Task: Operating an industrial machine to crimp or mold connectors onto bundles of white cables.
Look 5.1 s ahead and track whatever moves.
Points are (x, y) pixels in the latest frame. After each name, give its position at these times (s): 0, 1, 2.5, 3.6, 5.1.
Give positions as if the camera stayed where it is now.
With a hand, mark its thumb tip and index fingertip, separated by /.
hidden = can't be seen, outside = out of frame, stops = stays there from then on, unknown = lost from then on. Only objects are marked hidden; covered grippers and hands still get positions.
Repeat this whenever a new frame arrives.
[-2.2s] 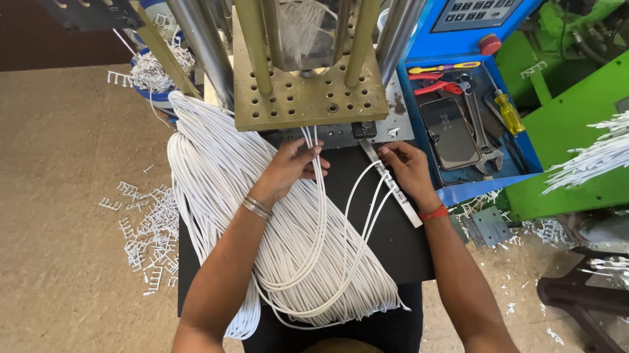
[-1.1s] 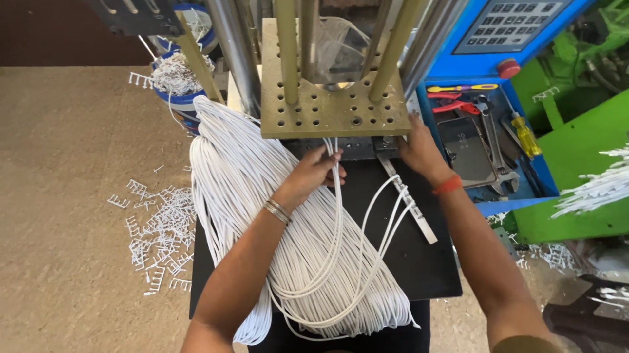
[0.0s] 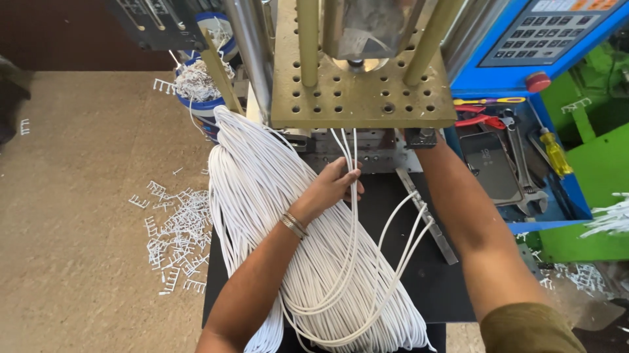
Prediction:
metal connector holder bar: hidden (430, 163) (434, 188) stops
small bunch of white cables: (354, 226) outside hidden hidden hidden
small bunch of white cables: (392, 275) (392, 275) (349, 205) (337, 189) (334, 205)
white comb-shaped plastic runner: hidden (431, 177) (428, 193) stops
left hand: (358, 169)/(361, 171) (62, 340)/(89, 352) (358, 201)/(349, 224) (322, 119)/(320, 116) (339, 92)/(335, 90)
right hand: (370, 113)/(370, 94) (456, 189)/(462, 194) (390, 109)/(389, 88) (346, 101)/(345, 92) (409, 236)/(411, 233)

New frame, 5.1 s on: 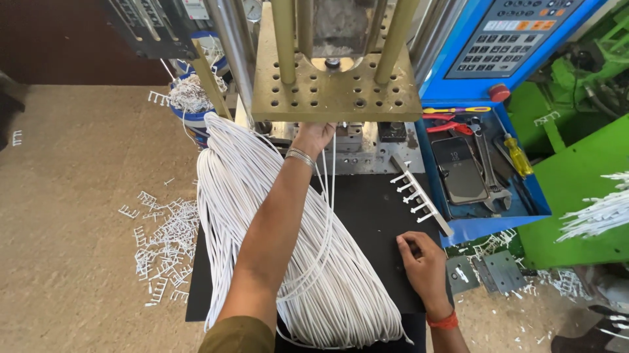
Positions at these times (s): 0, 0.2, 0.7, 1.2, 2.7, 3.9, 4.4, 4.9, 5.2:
metal connector holder bar: (423, 194) (423, 194) (412, 207) (411, 222) (412, 236) (377, 279) stops
white comb-shaped plastic runner: (414, 196) (414, 196) (406, 205) (406, 224) (404, 234) (388, 242) (466, 214) hidden hidden
left hand: (332, 106)/(328, 104) (332, 124)/(326, 105) (390, 194)/(383, 188) (310, 237)/(304, 246) (209, 233)/(202, 224) outside outside (270, 315)/(264, 301) (271, 313)/(264, 298)
right hand: (400, 239)/(402, 237) (402, 237)/(403, 235) (420, 233)/(425, 216) (420, 244)/(424, 229) (404, 253)/(413, 222) (390, 233)/(397, 226) (474, 210)/(483, 204) (412, 340)/(424, 274) (415, 305)/(430, 273)

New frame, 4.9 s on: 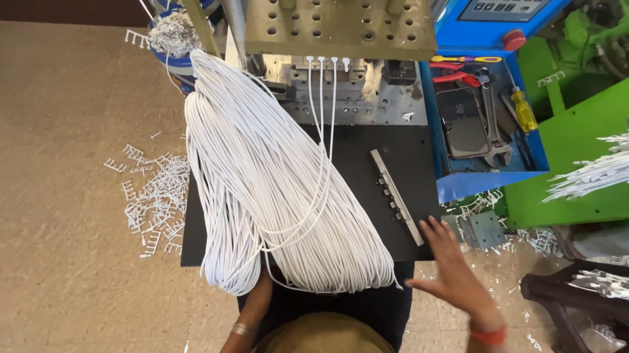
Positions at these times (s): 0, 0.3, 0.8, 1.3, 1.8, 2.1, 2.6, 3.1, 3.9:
metal connector holder bar: (397, 197) (397, 197) (404, 189) (397, 185) (399, 188) (405, 186) stops
small bunch of white cables: hidden hidden (275, 265) (278, 272) (286, 286) (303, 294) (339, 279) (393, 260) (405, 267)
left hand: (266, 261)/(260, 250) (267, 260)/(260, 246) (280, 276)/(286, 266) (287, 274)/(284, 275) (289, 285)/(288, 289) (293, 276)/(301, 285) (321, 286)/(322, 298) (407, 260)/(399, 266) (409, 150)/(409, 151)
right hand: (406, 282)/(423, 221) (410, 251)/(429, 221) (405, 226)/(421, 198) (402, 214)/(409, 194) (402, 219)/(415, 199) (343, 337)/(327, 312) (416, 296)/(405, 276) (458, 229)/(425, 224) (431, 219)/(422, 208)

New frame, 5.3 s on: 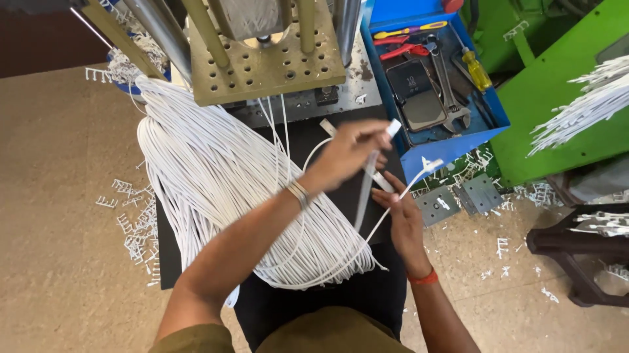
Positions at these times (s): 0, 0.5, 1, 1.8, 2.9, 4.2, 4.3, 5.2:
metal connector holder bar: (371, 171) (364, 161) (346, 140) (368, 161) (371, 167) (352, 165) stops
small bunch of white cables: (283, 167) (283, 167) (283, 167) (283, 167) (283, 167) (261, 173) (259, 172) (257, 161)
small bunch of white cables: (359, 245) (363, 245) (342, 245) (322, 236) (320, 237) (325, 216) stops
left hand: (387, 138)/(398, 138) (355, 148)/(353, 150) (399, 178)/(398, 173) (377, 146)/(377, 140) (369, 153)/(367, 157) (274, 117)/(284, 114) (272, 118)/(282, 116) (276, 121)/(290, 126)
right hand: (396, 193)/(382, 184) (391, 191)/(372, 188) (373, 199)/(362, 189) (405, 190)/(376, 198) (395, 192)/(377, 214) (356, 125)/(351, 125) (352, 112)/(352, 111) (353, 111)/(355, 113)

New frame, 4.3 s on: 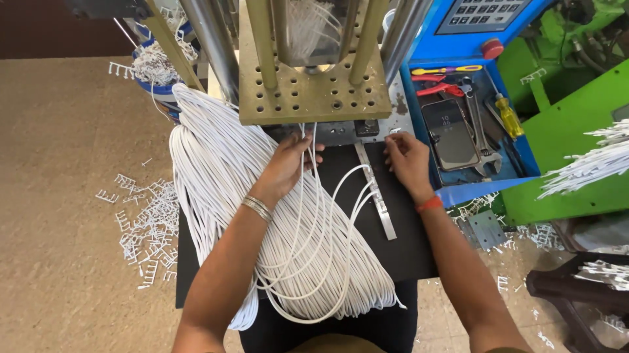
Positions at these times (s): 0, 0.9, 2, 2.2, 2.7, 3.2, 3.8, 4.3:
small bunch of white cables: (310, 201) (314, 198) (315, 197) (316, 200) (314, 191) (317, 194) (358, 246) (354, 255)
white comb-shaped plastic runner: hidden hidden hidden hidden hidden hidden (338, 146) (91, 205)
left hand: (307, 138)/(316, 136) (312, 142)/(324, 148) (314, 143)/(325, 148) (314, 145)/(326, 148) (319, 143)/(329, 147) (325, 146)/(335, 150) (313, 164)/(305, 161) (178, 208)/(172, 184)
right hand: (386, 140)/(385, 140) (387, 139)/(388, 141) (385, 139)/(386, 142) (385, 136)/(386, 136) (353, 96)/(349, 79) (339, 81)/(338, 67) (355, 132)/(378, 145) (352, 156)/(381, 165)

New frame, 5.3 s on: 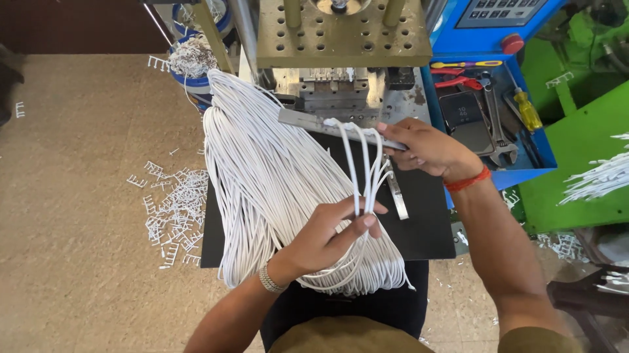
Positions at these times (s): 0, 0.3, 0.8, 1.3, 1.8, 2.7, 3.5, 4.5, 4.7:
metal connector holder bar: (342, 130) (344, 136) (346, 128) (413, 149) (412, 156) (412, 156) hidden hidden hidden
metal connector holder bar: (394, 184) (394, 184) (394, 184) (394, 184) (403, 173) hidden hidden hidden hidden
small bunch of white cables: (364, 211) (380, 213) (369, 226) (172, 287) hidden hidden hidden hidden hidden
small bunch of white cables: (377, 181) (377, 181) (377, 181) (377, 181) (370, 217) (337, 156) (334, 164) stops
left hand: (372, 218)/(382, 212) (388, 227)/(401, 217) (372, 230)/(384, 234) (147, 278)/(153, 291) (373, 219)/(375, 208) (345, 140)/(345, 163) (322, 87)/(316, 86) (320, 92)/(320, 90) (328, 91)/(326, 79)
right hand: (381, 125)/(394, 153) (386, 130)/(394, 155) (387, 130)/(396, 153) (429, 167)/(442, 167) (419, 197)/(426, 192) (360, 61)/(359, 45) (335, 78)/(340, 67) (334, 75)/(335, 60) (345, 82)/(345, 70)

